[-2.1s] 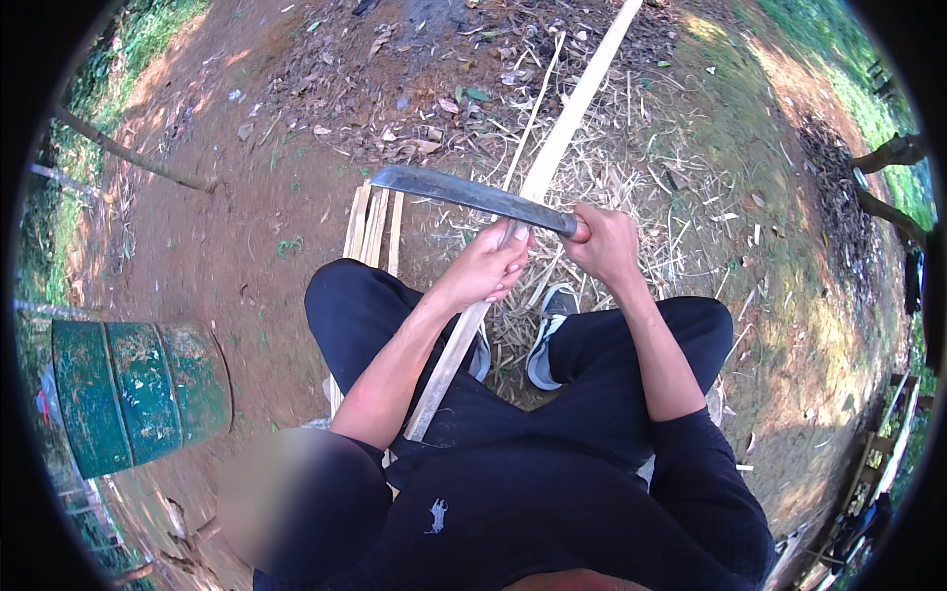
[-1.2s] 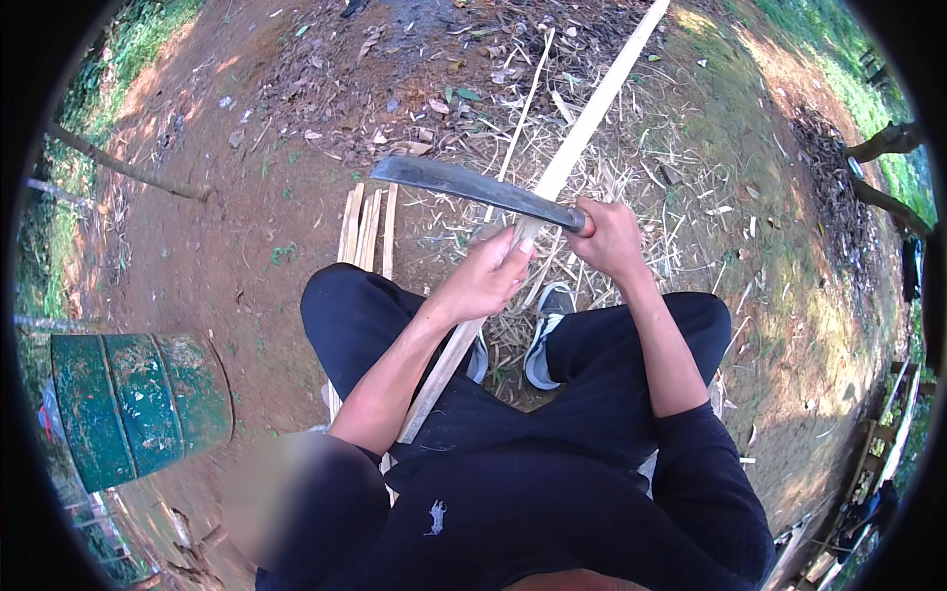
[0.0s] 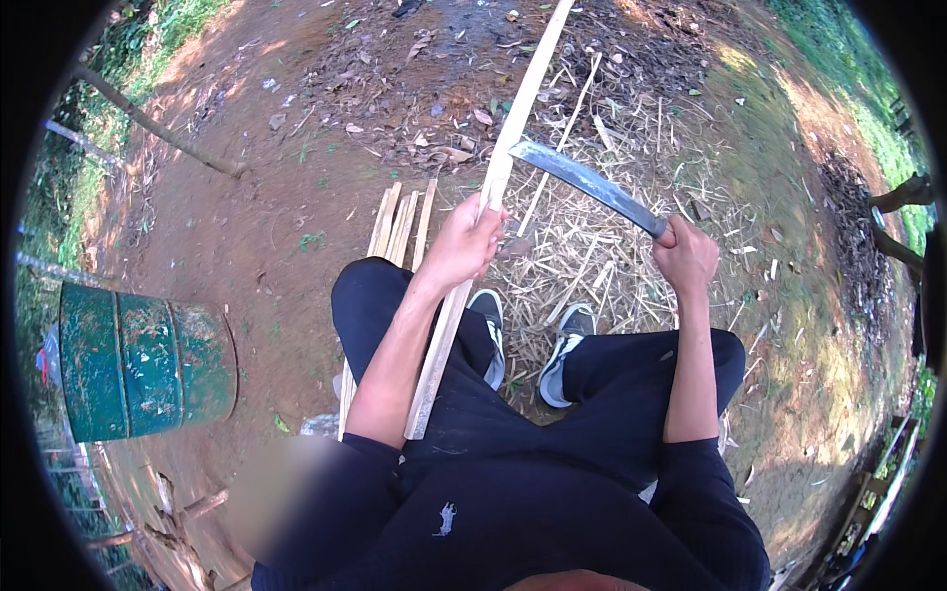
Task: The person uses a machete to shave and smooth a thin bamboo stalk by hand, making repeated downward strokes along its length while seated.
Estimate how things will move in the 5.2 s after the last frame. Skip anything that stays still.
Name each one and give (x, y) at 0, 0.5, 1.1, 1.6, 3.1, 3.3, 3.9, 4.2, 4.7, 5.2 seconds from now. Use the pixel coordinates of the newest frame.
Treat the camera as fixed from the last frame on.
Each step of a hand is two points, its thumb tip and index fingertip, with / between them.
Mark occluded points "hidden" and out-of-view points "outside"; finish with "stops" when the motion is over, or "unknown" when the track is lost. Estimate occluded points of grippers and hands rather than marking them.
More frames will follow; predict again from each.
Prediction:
steel machete: (604, 189) (603, 190) (606, 186) (604, 183) (522, 225) (537, 223) (701, 154) (530, 201) (526, 222) (601, 201)
long pale bamboo slat: (493, 192) (494, 189) (494, 188) (499, 191) (581, 222) (578, 238) (576, 224) (561, 216) (581, 225) (554, 214)
left hand: (498, 206)/(505, 218) (499, 208)/(505, 218) (498, 209)/(505, 219) (503, 211)/(510, 222) (567, 262)/(573, 276) (573, 265)/(575, 275) (569, 251)/(579, 264) (556, 246)/(564, 260) (569, 267)/(578, 267) (555, 235)/(560, 247)
right hand: (667, 233)/(671, 233) (670, 232)/(674, 235) (671, 231)/(676, 236) (666, 232)/(670, 234) (610, 245)/(618, 239) (612, 242)/(619, 238) (675, 219)/(676, 227) (611, 233)/(617, 234) (608, 243)/(617, 241) (650, 230)/(656, 230)

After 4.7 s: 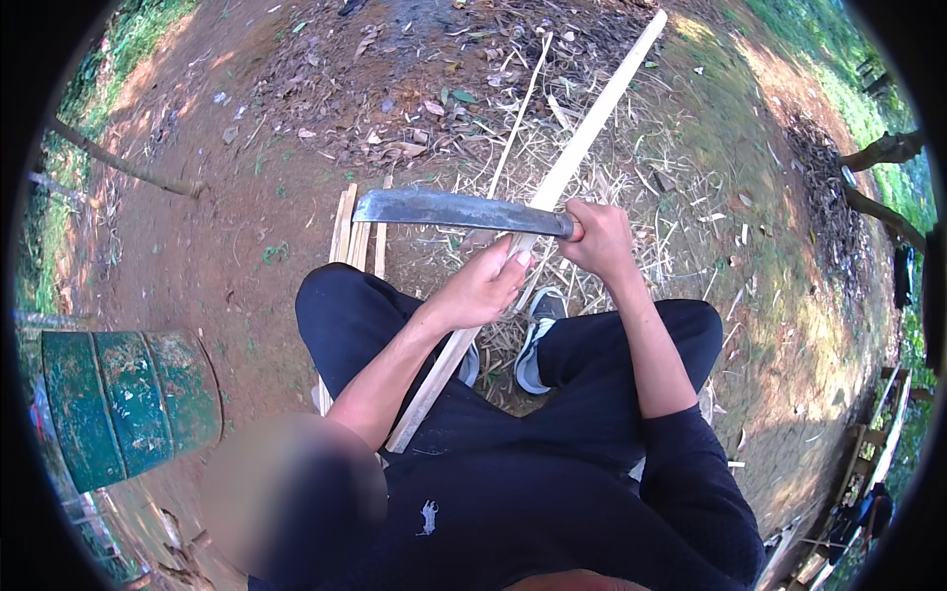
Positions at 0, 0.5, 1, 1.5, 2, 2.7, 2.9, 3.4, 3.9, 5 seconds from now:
steel machete: (481, 213) (558, 182) (477, 223) (494, 203) (526, 196) (504, 201) (502, 203) (613, 134) (724, 205) (681, 159)
long pale bamboo slat: (537, 211) (508, 203) (518, 198) (530, 201) (547, 230) (525, 224) (522, 226) (531, 223) (535, 238) (460, 298)
left hand: (529, 256)/(539, 254) (511, 224)/(517, 236) (513, 240)/(524, 260) (521, 246)/(529, 260) (535, 266)/(538, 278) (526, 242)/(535, 259) (520, 253)/(528, 266) (525, 258)/(531, 272) (527, 277)/(531, 291) (415, 444)/(426, 451)
right hand: (569, 226)/(577, 224) (612, 207)/(619, 207) (576, 227)/(585, 227) (585, 225)/(593, 224) (594, 214)/(602, 210) (587, 220)/(590, 224) (589, 212)/(596, 216) (640, 197)/(647, 208) (705, 202)/(706, 207) (671, 185)/(669, 194)

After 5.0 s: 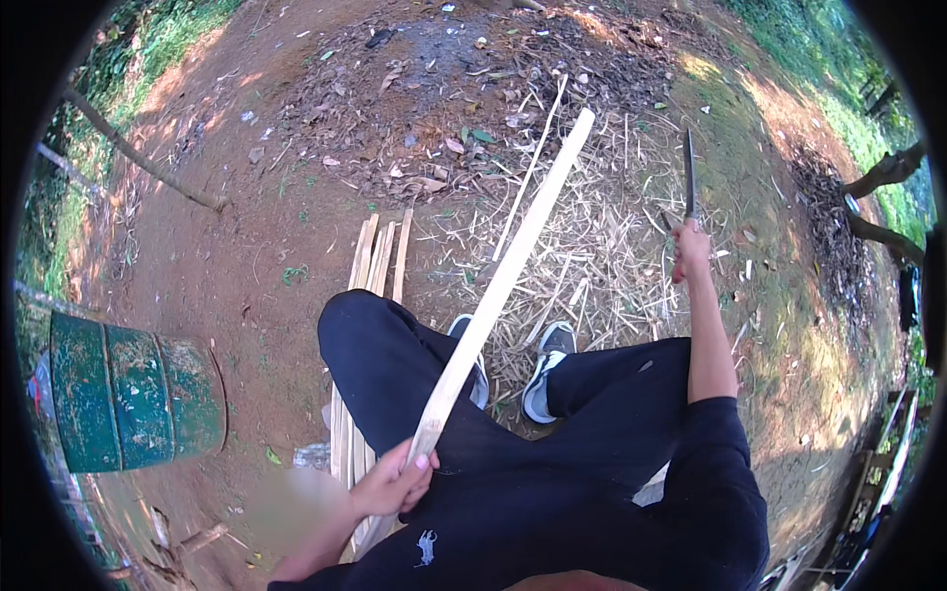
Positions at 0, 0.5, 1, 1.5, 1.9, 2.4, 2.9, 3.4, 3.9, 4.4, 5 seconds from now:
steel machete: (690, 199) (528, 152) (505, 156) (507, 189) (638, 107) (502, 187) (505, 198) (618, 137) (504, 204) (503, 205) (507, 195)
long pale bamboo slat: (481, 322) (520, 203) (549, 189) (543, 214) (523, 208) (548, 207) (550, 214) (547, 219) (547, 210) (552, 211) (555, 214)
left hand: (429, 455)/(438, 463) (525, 213)/(537, 230) (553, 223)/(555, 241) (544, 252)/(549, 258) (526, 231)/(538, 245) (547, 248)/(553, 252) (546, 254)/(550, 254) (548, 249)/(558, 263) (544, 252)/(553, 261) (545, 257)/(554, 260) (549, 261)/(553, 269)
right hand: (679, 225)/(677, 233) (607, 208)/(619, 213) (587, 192)/(600, 194) (592, 196)/(599, 197) (645, 173)/(654, 182) (589, 201)/(598, 198) (593, 196)/(600, 194) (626, 181)/(642, 193) (590, 207)/(603, 204) stops

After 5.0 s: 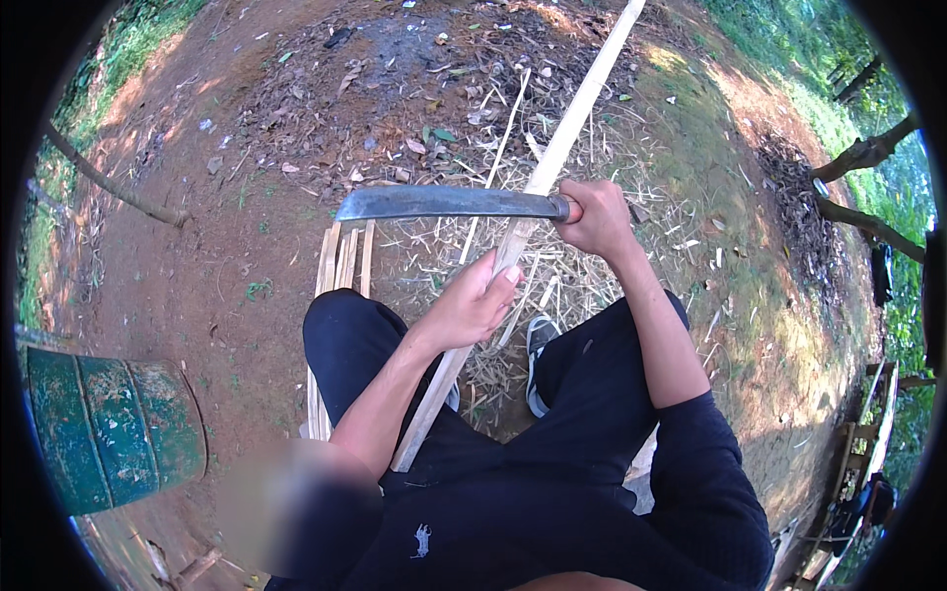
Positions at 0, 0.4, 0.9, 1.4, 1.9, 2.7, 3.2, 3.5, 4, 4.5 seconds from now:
steel machete: (471, 202) (477, 188) (469, 201) (465, 212) (470, 199) (459, 176) (450, 175) (458, 183) (469, 170) (465, 185)
long pale bamboo slat: (524, 222) (518, 225) (521, 225) (524, 226) (520, 228) (495, 220) (493, 221) (488, 223) (482, 220) (503, 228)
left hand: (519, 272)/(524, 279) (516, 273)/(519, 281) (518, 273)/(519, 282) (518, 275)/(518, 286) (518, 273)/(522, 282) (501, 258)/(506, 263) (498, 260)/(505, 264) (496, 254)/(502, 257) (490, 246)/(497, 250) (505, 260)/(512, 265)
right hand: (562, 209)/(574, 208) (570, 189)/(579, 194) (560, 208)/(574, 210) (558, 214)/(570, 219) (560, 205)/(572, 207) (542, 190)/(550, 192) (543, 190)/(551, 194) (544, 187)/(547, 189) (546, 178)/(552, 178) (551, 189)/(557, 185)

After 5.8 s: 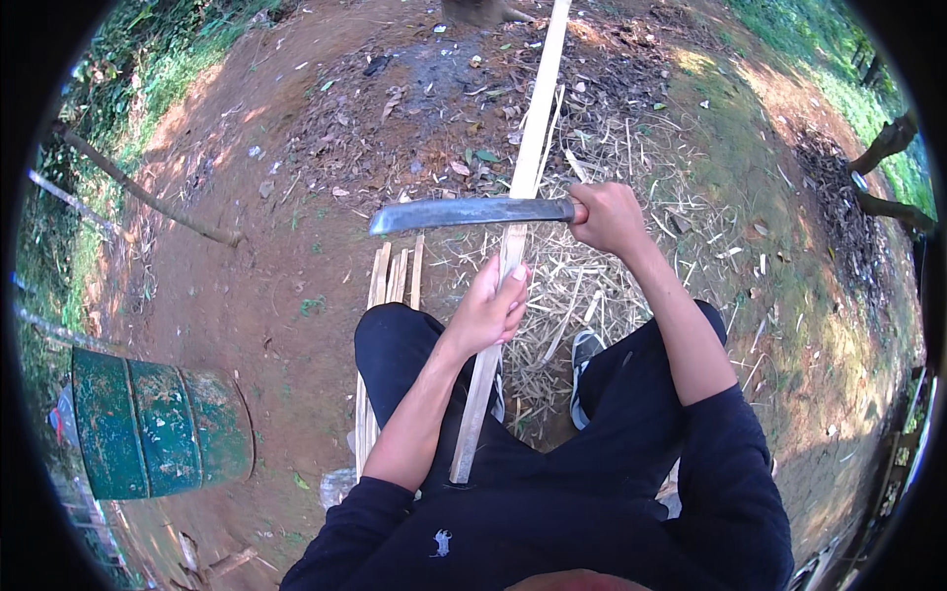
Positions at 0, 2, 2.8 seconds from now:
steel machete: (488, 210) (472, 251) (517, 158)
long pale bamboo slat: (515, 229) (520, 241) (492, 244)
left hand: (524, 269)/(531, 276) (523, 286)/(531, 293) (499, 267)/(511, 272)
right hand: (581, 209)/(586, 207) (566, 246)/(573, 247) (587, 191)/(586, 198)

